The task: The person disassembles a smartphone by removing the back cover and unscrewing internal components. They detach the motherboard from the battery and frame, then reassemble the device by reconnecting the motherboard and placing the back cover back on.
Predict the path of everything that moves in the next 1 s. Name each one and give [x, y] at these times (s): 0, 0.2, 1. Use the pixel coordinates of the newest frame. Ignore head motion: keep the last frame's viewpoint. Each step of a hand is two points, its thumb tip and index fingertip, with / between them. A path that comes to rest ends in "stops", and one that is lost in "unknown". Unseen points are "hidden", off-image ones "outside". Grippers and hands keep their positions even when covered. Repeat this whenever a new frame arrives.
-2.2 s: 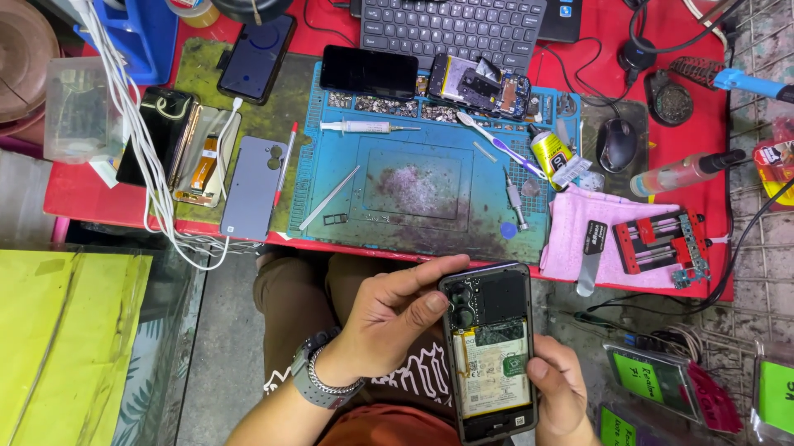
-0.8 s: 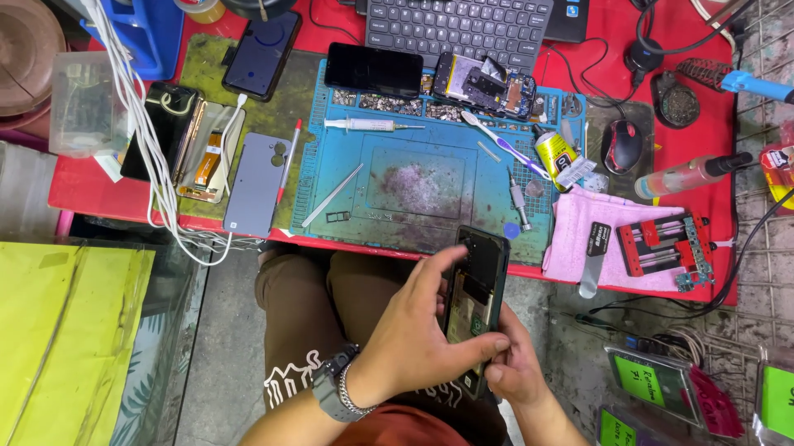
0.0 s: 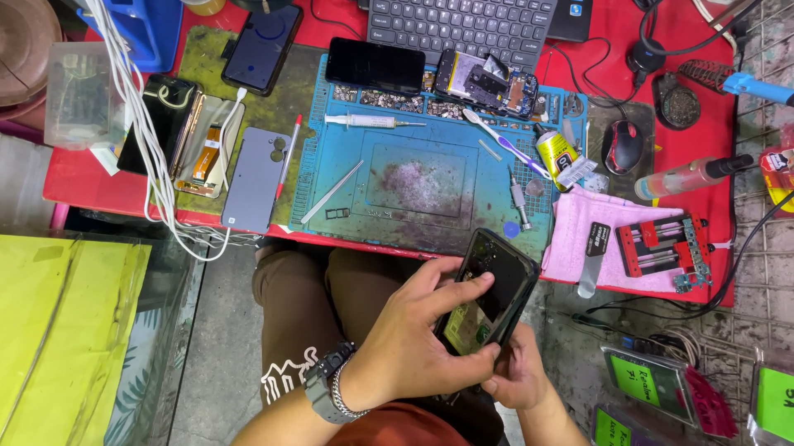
smartphone with exposed battery: [484, 304] [484, 300] [507, 314]
left hand: [490, 352]/[492, 279] [487, 344]/[490, 276] [510, 373]/[509, 310]
right hand: [485, 374]/[473, 305] [479, 366]/[473, 318] outside/[412, 430]

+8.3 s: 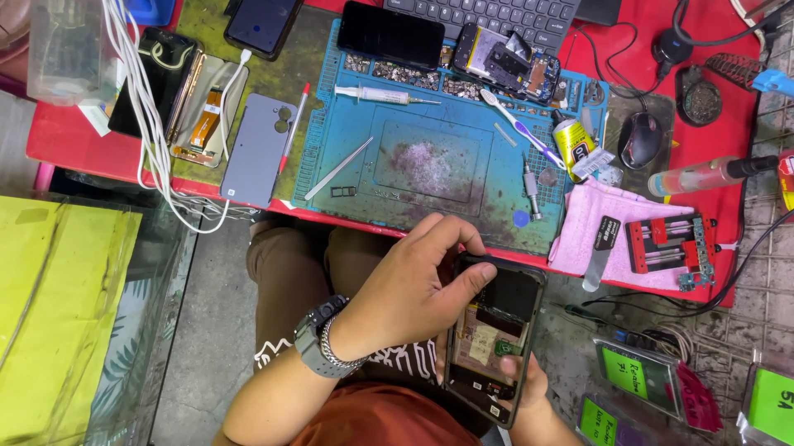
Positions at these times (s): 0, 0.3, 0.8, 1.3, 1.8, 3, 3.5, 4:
smartphone with exposed battery: [493, 341] [499, 340] [504, 337] [504, 333] [492, 328] [457, 334] [459, 323] [476, 273]
left hand: [487, 271]/[478, 259] [483, 265]/[481, 258] [447, 273]/[482, 257] [444, 273]/[477, 254] [489, 310]/[480, 276] [449, 269]/[457, 270] [452, 276]/[475, 240] [469, 235]/[489, 212]
right hand: [506, 421]/[450, 376] [512, 361]/[451, 330] [523, 355]/[460, 331] [532, 345]/[459, 327] [514, 341]/[451, 336] [449, 358]/[449, 296] [443, 356]/[444, 282] [466, 299]/[467, 242]

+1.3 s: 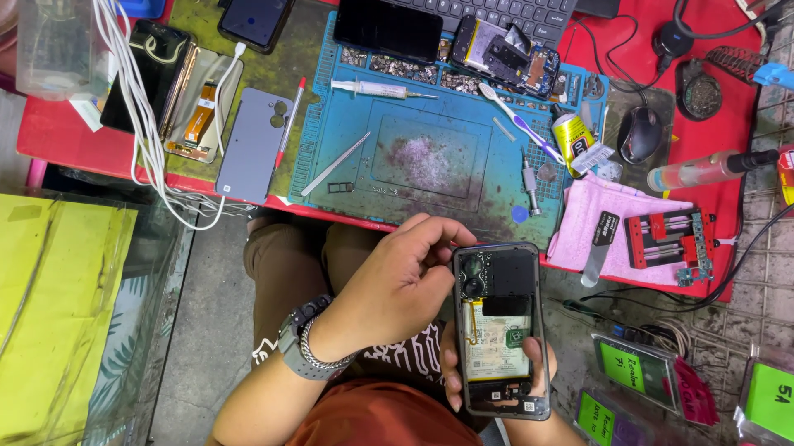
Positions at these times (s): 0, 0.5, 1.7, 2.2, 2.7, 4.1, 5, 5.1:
smartphone with exposed battery: [500, 330] [488, 324] [453, 331] [454, 320] [473, 269] [482, 246] stops
left hand: [440, 269]/[473, 250] [485, 307]/[476, 272] [444, 266]/[452, 267] [448, 273]/[471, 236] [465, 230]/[485, 207] [477, 220]/[489, 188] [481, 208]/[500, 183] [482, 209]/[501, 184]
right hand: [529, 341]/[455, 323] [511, 337]/[448, 333] [445, 355]/[446, 293] [438, 353]/[440, 279] [462, 295]/[463, 238] [472, 281]/[457, 235] stops

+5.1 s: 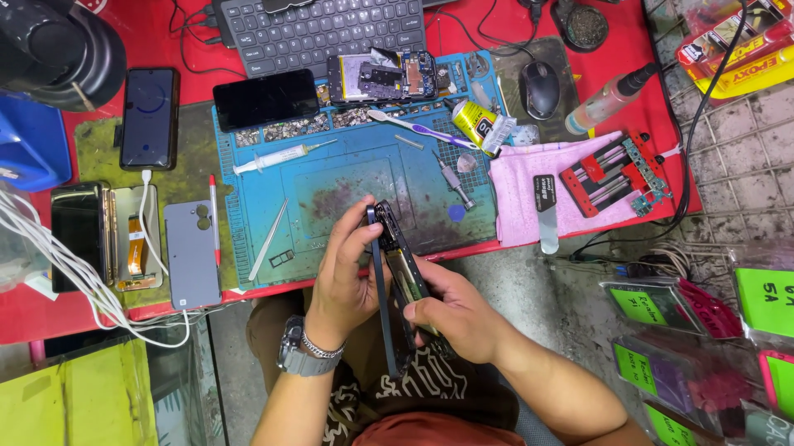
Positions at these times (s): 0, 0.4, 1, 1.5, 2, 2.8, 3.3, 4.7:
smartphone with exposed battery: [399, 280] [403, 282] [407, 286] [405, 292] [415, 312] [455, 319] [468, 332] [472, 332]
left hand: [382, 248]/[382, 223] [385, 256]/[381, 227] [386, 260]/[380, 233] [386, 265]/[380, 239] [404, 282]/[368, 254] [368, 316]/[364, 265] [366, 309]/[370, 256] [357, 297]/[383, 256]
right hand: [402, 312]/[378, 270] [410, 312]/[384, 285] [413, 314]/[391, 294] [411, 320]/[384, 280] [428, 336]/[397, 288] [494, 310]/[414, 333] [490, 302]/[416, 346] [497, 302]/[434, 309]

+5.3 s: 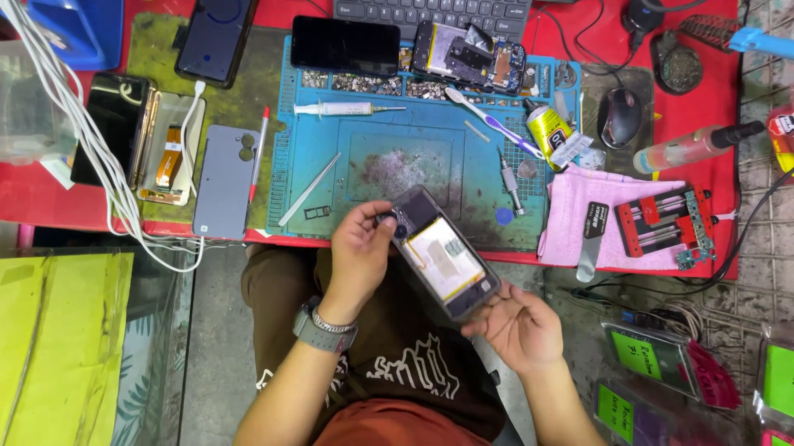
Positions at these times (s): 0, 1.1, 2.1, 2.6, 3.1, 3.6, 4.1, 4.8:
smartphone with exposed battery: [440, 253] [452, 211] stops
metal tweezers: [309, 190] [309, 190] [470, 170] [462, 218] stops
left hand: [396, 223]/[394, 208] [436, 239]/[436, 222] stops
right hand: [510, 290]/[476, 280] [507, 207]/[507, 199] [474, 177]/[484, 156] [466, 230]/[470, 220] [463, 236]/[465, 226] [459, 229]/[463, 224] [457, 228]/[464, 225] [460, 227]/[469, 227]

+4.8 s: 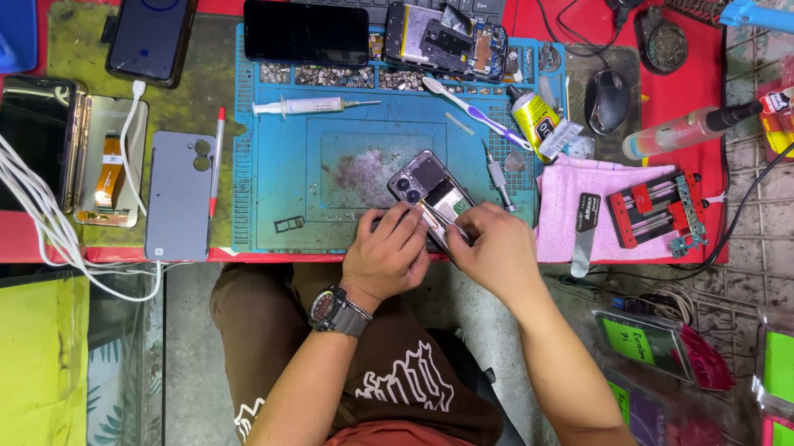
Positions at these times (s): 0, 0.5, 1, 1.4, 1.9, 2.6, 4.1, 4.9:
metal tweezers: [447, 223] [449, 218] [441, 223] [441, 222] [447, 220] [451, 219] [520, 190] hidden
small silver screwdriver: [498, 176] [498, 176] [498, 176] [498, 176] [498, 176] [498, 176] [498, 176] [514, 177]
left hand: [422, 241]/[427, 225] [422, 240]/[427, 224] [422, 240]/[429, 223] [426, 234]/[429, 222] [418, 204]/[405, 187] [416, 196]/[409, 185] [419, 213]/[413, 199] [419, 193]/[409, 189]
right hand: [450, 230]/[460, 228] [454, 225]/[461, 222] [446, 227]/[456, 229] [446, 224]/[458, 229] [447, 224]/[461, 227] [450, 225]/[462, 228] [520, 203]/[524, 205] [524, 191]/[531, 182]

